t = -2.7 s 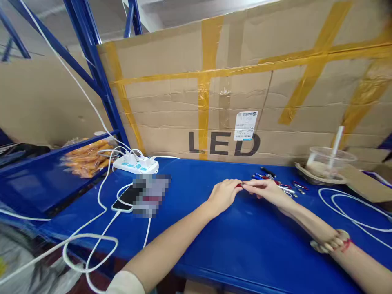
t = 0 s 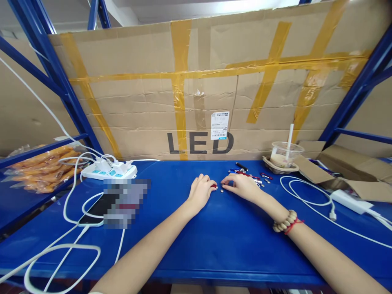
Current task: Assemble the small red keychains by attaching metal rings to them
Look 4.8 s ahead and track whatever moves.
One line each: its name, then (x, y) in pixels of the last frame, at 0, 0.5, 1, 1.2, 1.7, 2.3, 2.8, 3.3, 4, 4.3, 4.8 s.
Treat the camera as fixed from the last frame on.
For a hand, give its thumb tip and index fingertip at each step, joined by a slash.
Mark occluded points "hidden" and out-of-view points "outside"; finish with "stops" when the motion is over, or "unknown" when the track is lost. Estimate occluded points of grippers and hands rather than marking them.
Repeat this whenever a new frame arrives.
small metal ring: (222, 191) (217, 188) (218, 187) (218, 187) (217, 180) (215, 182) (220, 188) (218, 186) (216, 182) (222, 187) (222, 188)
right hand: (224, 185)/(222, 185) (218, 191)/(216, 189) (218, 188)/(218, 189) (219, 187)/(219, 188) (218, 180)/(216, 179) (217, 183)/(215, 184) (222, 188)/(222, 187) (220, 188)/(220, 189) (217, 184)/(216, 184) (223, 187)/(225, 188) (223, 188)/(224, 188)

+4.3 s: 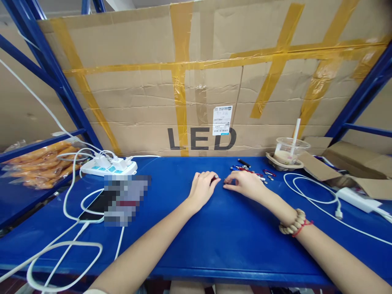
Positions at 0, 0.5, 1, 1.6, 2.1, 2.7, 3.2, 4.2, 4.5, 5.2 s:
small metal ring: (224, 185) (224, 185) (221, 176) (219, 174) (224, 181) (222, 173) (222, 177) stops
right hand: (224, 185)/(227, 185) (225, 185)/(226, 185) (223, 175)/(220, 175) (221, 177)/(219, 175) (225, 180)/(224, 181) (223, 172)/(221, 171) (222, 177)/(221, 176) (225, 180)/(223, 179) (224, 181)/(224, 181) (221, 182)/(221, 181)

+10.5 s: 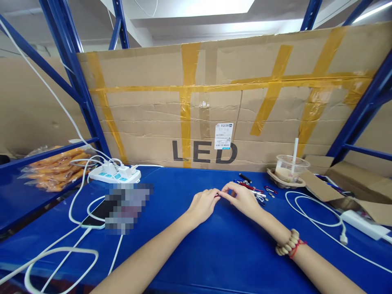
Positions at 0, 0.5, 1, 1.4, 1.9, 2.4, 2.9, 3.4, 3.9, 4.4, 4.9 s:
right hand: (220, 191)/(223, 195) (222, 192)/(220, 190) (223, 194)/(223, 194) (222, 195)/(223, 196) (219, 199)/(224, 199) (221, 192)/(222, 195) (219, 193)/(222, 192) (223, 192)/(218, 188) (223, 195)/(220, 194) (219, 198)/(222, 200) (219, 193)/(218, 194)

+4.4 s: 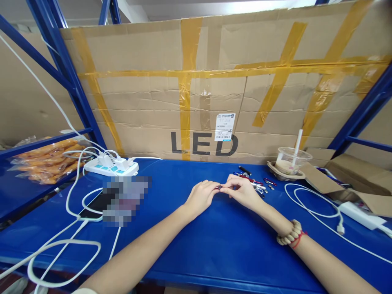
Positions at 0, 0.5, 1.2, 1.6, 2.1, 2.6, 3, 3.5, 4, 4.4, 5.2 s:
right hand: (219, 190)/(222, 192) (219, 185)/(218, 186) (220, 184)/(222, 191) (223, 186)/(220, 183) (223, 188)/(223, 190) (218, 189)/(222, 191) (218, 186)/(222, 192) (219, 186)/(223, 188) (223, 187)/(220, 187) (222, 188)/(221, 190) (220, 189)/(223, 191)

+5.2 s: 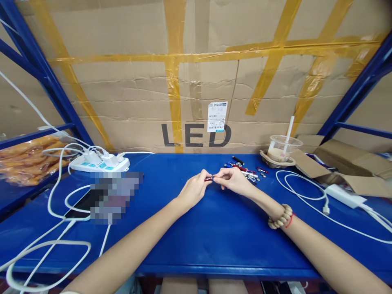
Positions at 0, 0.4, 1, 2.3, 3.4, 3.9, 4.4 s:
left hand: (210, 181)/(211, 180) (211, 181)/(215, 175) (212, 180)/(216, 178) (211, 178)/(213, 178) (211, 180)/(216, 173) (211, 179)/(216, 179) (213, 178)/(216, 178)
right hand: (212, 180)/(216, 182) (211, 179)/(215, 183) (213, 180)/(215, 181) (216, 178)/(213, 178) (211, 180)/(213, 183) (214, 179)/(214, 182) (227, 162)/(228, 164)

